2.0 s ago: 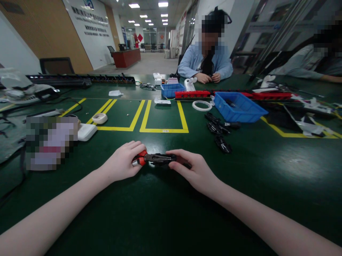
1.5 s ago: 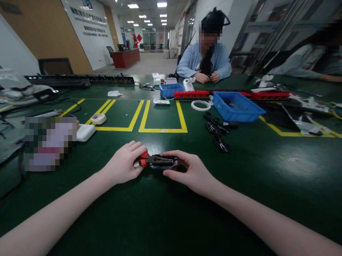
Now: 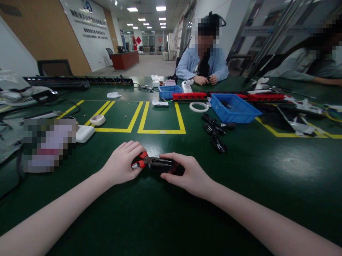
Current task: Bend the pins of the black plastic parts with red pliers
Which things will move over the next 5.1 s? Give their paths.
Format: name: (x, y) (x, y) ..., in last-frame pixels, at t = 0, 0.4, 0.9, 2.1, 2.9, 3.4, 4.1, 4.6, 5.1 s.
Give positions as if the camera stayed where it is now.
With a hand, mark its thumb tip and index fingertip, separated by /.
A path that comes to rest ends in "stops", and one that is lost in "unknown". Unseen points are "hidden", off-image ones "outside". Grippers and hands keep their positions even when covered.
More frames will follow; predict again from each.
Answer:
black plastic part with pins: (166, 166) (165, 169) (166, 170) (165, 172) (165, 173) stops
right hand: (162, 177)/(158, 157) (161, 181)/(157, 161) (162, 180)/(157, 163) (160, 181)/(155, 165) (161, 182)/(155, 168) stops

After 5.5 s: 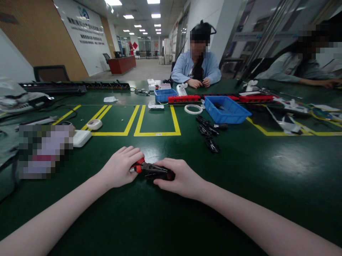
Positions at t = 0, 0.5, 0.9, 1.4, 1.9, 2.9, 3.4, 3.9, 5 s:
red-handled needle-nose pliers: (139, 166) (139, 166) (140, 167) (138, 163) (136, 161) (129, 146) (132, 147) (136, 146) (133, 147)
black plastic part with pins: (160, 175) (160, 175) (160, 176) (160, 173) (160, 171) hidden hidden (155, 168) (155, 168)
left hand: (135, 166)/(141, 163) (136, 166)/(140, 164) (137, 167)/(141, 166) (137, 163)/(140, 162) (135, 162)/(139, 159) (132, 149)/(133, 143) (134, 150)/(134, 145) (134, 150)/(136, 143) (139, 157)/(146, 152)
right hand: (156, 183)/(150, 170) (156, 184)/(150, 170) (155, 185)/(151, 172) (157, 180)/(152, 165) (159, 174)/(154, 161) (140, 176)/(138, 179) (133, 179)/(134, 179) (128, 199)/(131, 196) (165, 158)/(164, 160)

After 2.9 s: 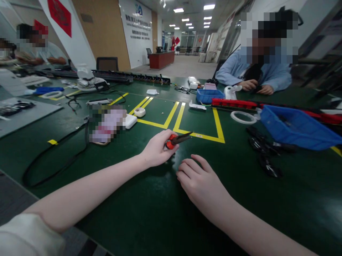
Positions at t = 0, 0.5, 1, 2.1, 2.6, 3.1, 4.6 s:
left hand: (176, 146)/(178, 140) (177, 147)/(177, 142) (173, 147)/(177, 140) (183, 155)/(190, 152) (186, 173)/(196, 172) stops
right hand: (181, 174)/(177, 176) (175, 175)/(172, 175) (169, 192)/(170, 190) (212, 166)/(209, 167) (210, 168)/(208, 170) (208, 168)/(206, 170) (200, 168)/(197, 170)

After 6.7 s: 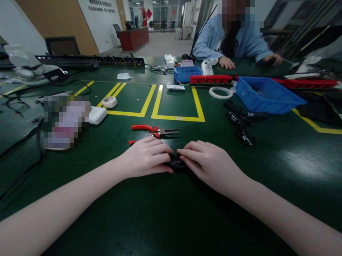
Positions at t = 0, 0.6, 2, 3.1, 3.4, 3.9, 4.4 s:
red-handled needle-nose pliers: (153, 133) (153, 134) (187, 154) (226, 157) (227, 157) (232, 159) (264, 152)
black plastic part with pins: (176, 163) (181, 162) hidden (184, 163) (185, 165) (183, 167) (182, 165)
left hand: (172, 169)/(169, 161) (157, 140)/(155, 129) (171, 171)/(186, 150) (180, 183)/(190, 180) (176, 179)/(185, 179) (179, 182)/(182, 155) (176, 172)/(181, 160)
right hand: (183, 157)/(176, 154) (192, 145)/(187, 149) (170, 166)/(170, 152) (222, 164)/(220, 154) (223, 165)/(220, 147) (237, 175)/(237, 143) (265, 161)/(307, 112)

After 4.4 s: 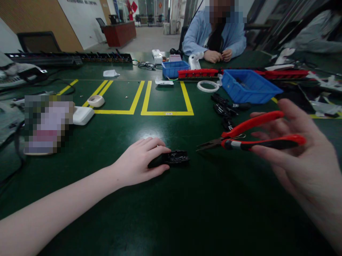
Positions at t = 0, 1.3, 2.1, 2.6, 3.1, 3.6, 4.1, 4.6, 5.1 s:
red-handled needle-nose pliers: (243, 138) (238, 143) (229, 157) (224, 156) (239, 163) (221, 162) (216, 160) (217, 164) (218, 164)
black plastic part with pins: (173, 158) (174, 159) (169, 158) (165, 160) (163, 163) (161, 164) (160, 163) stops
left hand: (166, 165)/(171, 153) (166, 165)/(167, 160) (165, 167)/(173, 149) (165, 165)/(171, 149) (167, 168)/(176, 154) (167, 168)/(175, 152) (167, 167)/(174, 153) (168, 168)/(175, 159) (166, 166)/(176, 155)
right hand: (245, 146)/(278, 98) (235, 149)/(253, 120) (217, 179)/(236, 133) (214, 179)/(235, 130) (244, 184)/(243, 136) (228, 177)/(225, 141) (222, 165)/(221, 142) (223, 178)/(226, 146) (223, 175)/(225, 147)

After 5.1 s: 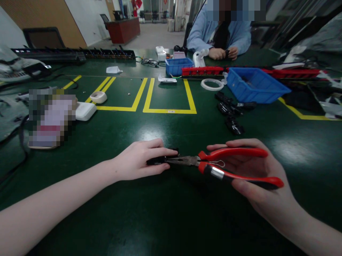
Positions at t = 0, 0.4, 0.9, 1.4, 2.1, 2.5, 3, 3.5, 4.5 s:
red-handled needle-nose pliers: (221, 164) (225, 162) (221, 163) (226, 166) (227, 164) (223, 163) (221, 160) (216, 158) (216, 151)
black plastic part with pins: (162, 159) (162, 160) (162, 161) (163, 161) (162, 161) (163, 161) (164, 159) (165, 157) (165, 152)
left hand: (167, 164)/(178, 153) (168, 166)/(177, 156) (168, 166)/(177, 156) (168, 167)/(177, 158) (168, 169)/(176, 159) (167, 168)/(177, 157) (166, 165)/(176, 155) (166, 164)/(174, 156) (163, 158)/(168, 155)
right hand: (225, 175)/(229, 146) (236, 176)/(235, 140) (228, 173)/(230, 143) (240, 182)/(239, 143) (242, 178)/(239, 140) (235, 171)/(234, 141) (232, 168)/(230, 141) (223, 167)/(227, 141) (223, 152)/(224, 134)

